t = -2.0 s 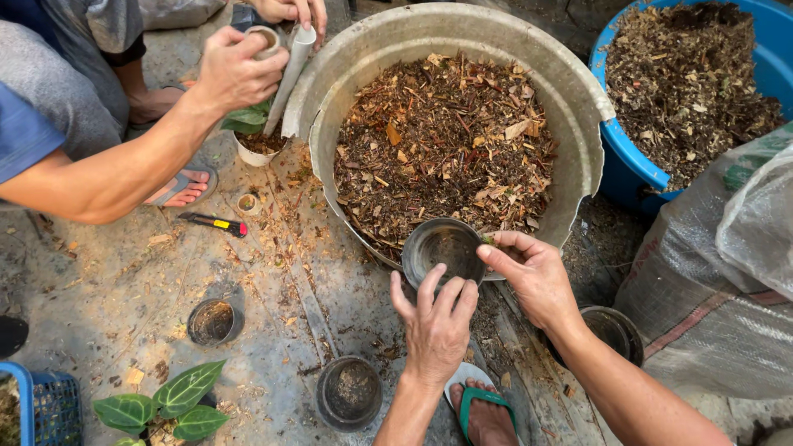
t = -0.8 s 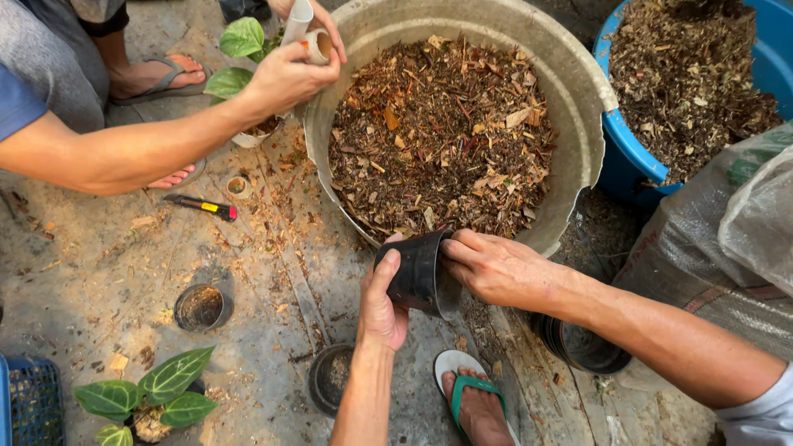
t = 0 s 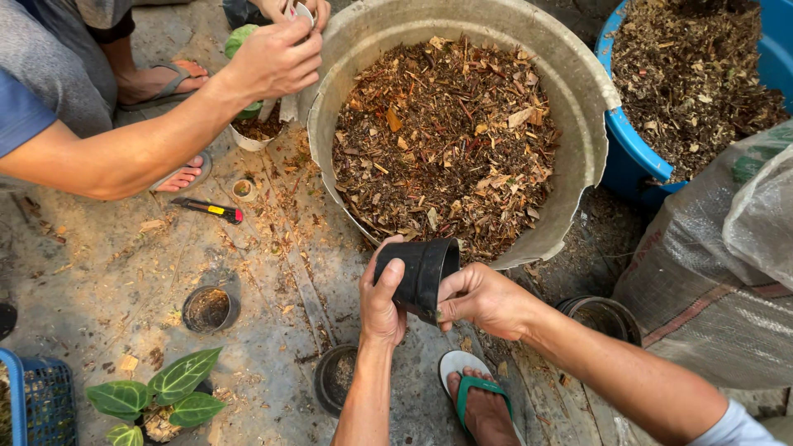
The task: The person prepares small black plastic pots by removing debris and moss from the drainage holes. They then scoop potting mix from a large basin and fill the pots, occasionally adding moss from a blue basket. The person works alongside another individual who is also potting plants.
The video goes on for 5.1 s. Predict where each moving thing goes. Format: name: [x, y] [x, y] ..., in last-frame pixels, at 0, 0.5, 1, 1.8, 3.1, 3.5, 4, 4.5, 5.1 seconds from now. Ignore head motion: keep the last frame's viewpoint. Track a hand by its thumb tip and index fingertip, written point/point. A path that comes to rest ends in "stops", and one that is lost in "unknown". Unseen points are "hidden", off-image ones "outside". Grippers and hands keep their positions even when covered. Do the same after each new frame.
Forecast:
small black plastic pot: [418, 276] [410, 283] [407, 285] [394, 252] [400, 305] [410, 311] [383, 305] [360, 297] [360, 297]
dusty gray-black plastic pot: [337, 378] [337, 378] [337, 378] [337, 378] [337, 378] [337, 378] [337, 378] [337, 378] [380, 347]
small clump of green moss: hidden [435, 272] [416, 259] hidden [467, 205] [475, 254] [437, 296] [405, 288] hidden
left hand: [396, 266]/[399, 239] [387, 282]/[391, 249] [374, 260]/[397, 262] [370, 231]/[372, 219] [361, 291]/[385, 283] [382, 304]/[409, 300] [339, 294]/[363, 292] [381, 393]/[326, 331] [360, 347]/[342, 295]
right hand: [437, 313]/[434, 313] [440, 275]/[430, 268] [448, 284]/[430, 266] [420, 296]/[417, 294] [478, 204]/[470, 188] [486, 243]/[477, 241] [418, 298]/[425, 306] [392, 290]/[398, 294] [423, 303]/[415, 303]

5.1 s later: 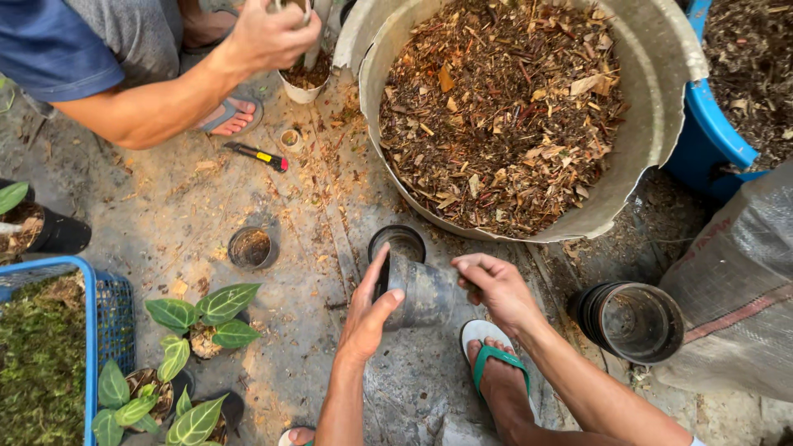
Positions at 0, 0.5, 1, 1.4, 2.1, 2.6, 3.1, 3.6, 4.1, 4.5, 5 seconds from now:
dusty gray-black plastic pot: [418, 295] [481, 257] [473, 258] [469, 255] [422, 218] [421, 235] [439, 234] [499, 204] [516, 171] [530, 157] [550, 175]
small clump of green moss: hidden hidden [533, 284] [545, 259] hidden hidden [427, 334] stops
left hand: [398, 294]/[386, 245] [474, 251]/[444, 219] [479, 274]/[433, 221] [460, 267]/[435, 213] [392, 217]/[388, 190] [401, 224]/[391, 201] [416, 221]/[408, 200] [496, 206]/[478, 167] [516, 184]/[493, 151] [522, 190]/[524, 170] [534, 213]/[539, 205]
right hand: [465, 266]/[456, 265] [538, 260]/[533, 265] [533, 260]/[528, 268] [563, 244]/[535, 238] [508, 279]/[498, 274] [419, 344]/[405, 332] [487, 266]/[487, 249] [507, 209]/[512, 182] [531, 172]/[522, 144] [537, 182]/[532, 151] [536, 199]/[548, 174]

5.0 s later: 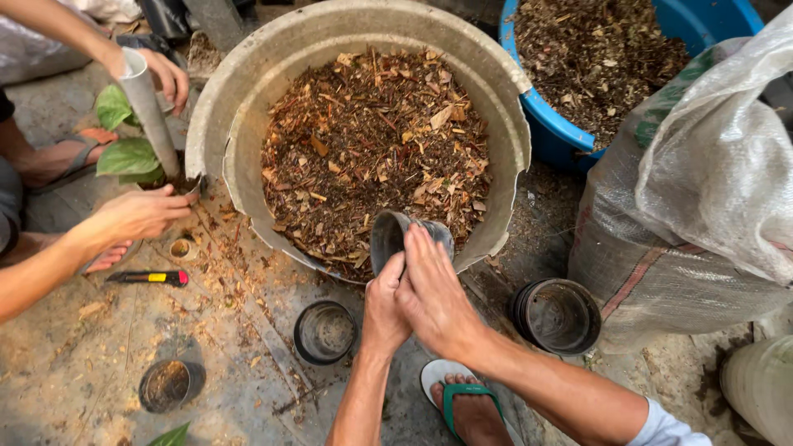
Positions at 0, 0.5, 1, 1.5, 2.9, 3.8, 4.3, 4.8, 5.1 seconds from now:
dusty gray-black plastic pot: [408, 243] [432, 269] [415, 293] [403, 303] [399, 269] [406, 272] [415, 269] [422, 323] [444, 314]
left hand: [417, 269]/[421, 258] [405, 297]/[415, 285] [416, 299]/[389, 274] [393, 292]/[367, 261] [402, 285]/[369, 258] [396, 275]/[367, 258] [411, 277]/[371, 251] [404, 333]/[376, 280] [336, 322]/[348, 285]
right hand: [404, 269]/[413, 234] [426, 264]/[417, 217] [405, 270]/[428, 259] [426, 262]/[412, 250] [435, 251]/[431, 257] [435, 237]/[438, 264] [452, 257]/[441, 249] [475, 313]/[460, 310] [478, 297]/[459, 294]

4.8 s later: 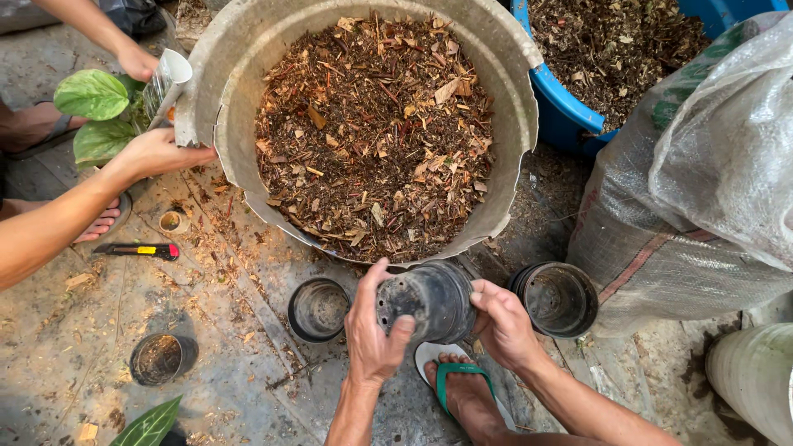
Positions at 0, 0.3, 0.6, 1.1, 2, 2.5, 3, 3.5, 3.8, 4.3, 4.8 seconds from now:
dusty gray-black plastic pot: [424, 304] [444, 294] [445, 296] [438, 268] [403, 249] [418, 267] [413, 277] [428, 291] [417, 316] [400, 285] [397, 279]
left hand: [408, 314]/[378, 259] [336, 301]/[348, 263] [359, 297]/[394, 265] [399, 288]/[411, 264] [396, 289]/[404, 269] [396, 301]/[402, 284] [392, 288]/[399, 284] [396, 296]/[397, 300] [378, 292]/[378, 289] [414, 305]/[375, 265] [407, 293]/[365, 266]
right hand: [476, 294]/[461, 291] [479, 278]/[460, 275] [476, 281]/[461, 275] [508, 266]/[499, 247] [412, 324]/[410, 259] [423, 296]/[417, 224] [422, 276]/[417, 232] [437, 266]/[421, 229] [432, 289]/[417, 271] [440, 263]/[440, 268] [437, 272]/[426, 273]

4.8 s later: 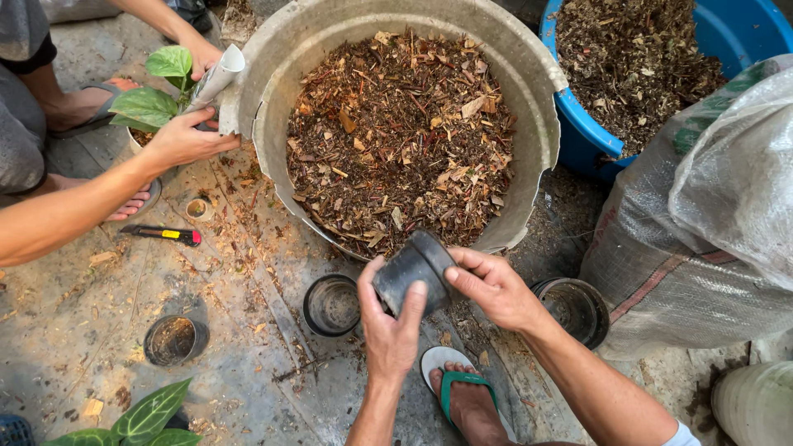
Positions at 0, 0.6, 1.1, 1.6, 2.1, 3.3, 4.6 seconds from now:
right hand: [453, 271]/[442, 272] [460, 270]/[449, 265] [458, 270]/[440, 264] [448, 267]/[437, 262] [442, 278]/[434, 269] [449, 259]/[441, 265] [453, 262]/[436, 257]

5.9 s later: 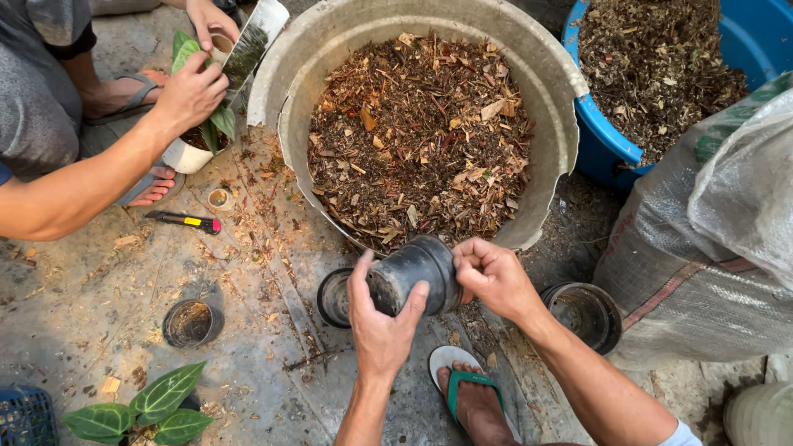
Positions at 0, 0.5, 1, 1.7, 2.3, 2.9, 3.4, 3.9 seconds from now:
dusty gray-black plastic pot: [414, 279] [413, 293] [404, 294] [362, 330] [338, 382] [401, 324] [440, 316] [424, 310]
left hand: [427, 292]/[371, 251] [435, 316]/[402, 273] [427, 318]/[392, 276] [319, 305]/[340, 302] [329, 362]/[331, 366] [373, 334]/[379, 317] [412, 324]/[412, 294] [404, 321]/[410, 279]
right hand: [458, 264]/[452, 264] [451, 268]/[436, 259] [440, 267]/[431, 260] [396, 295]/[385, 298] [393, 362]/[386, 357] [400, 307]/[375, 283] [435, 298]/[400, 285] [420, 298]/[395, 293]

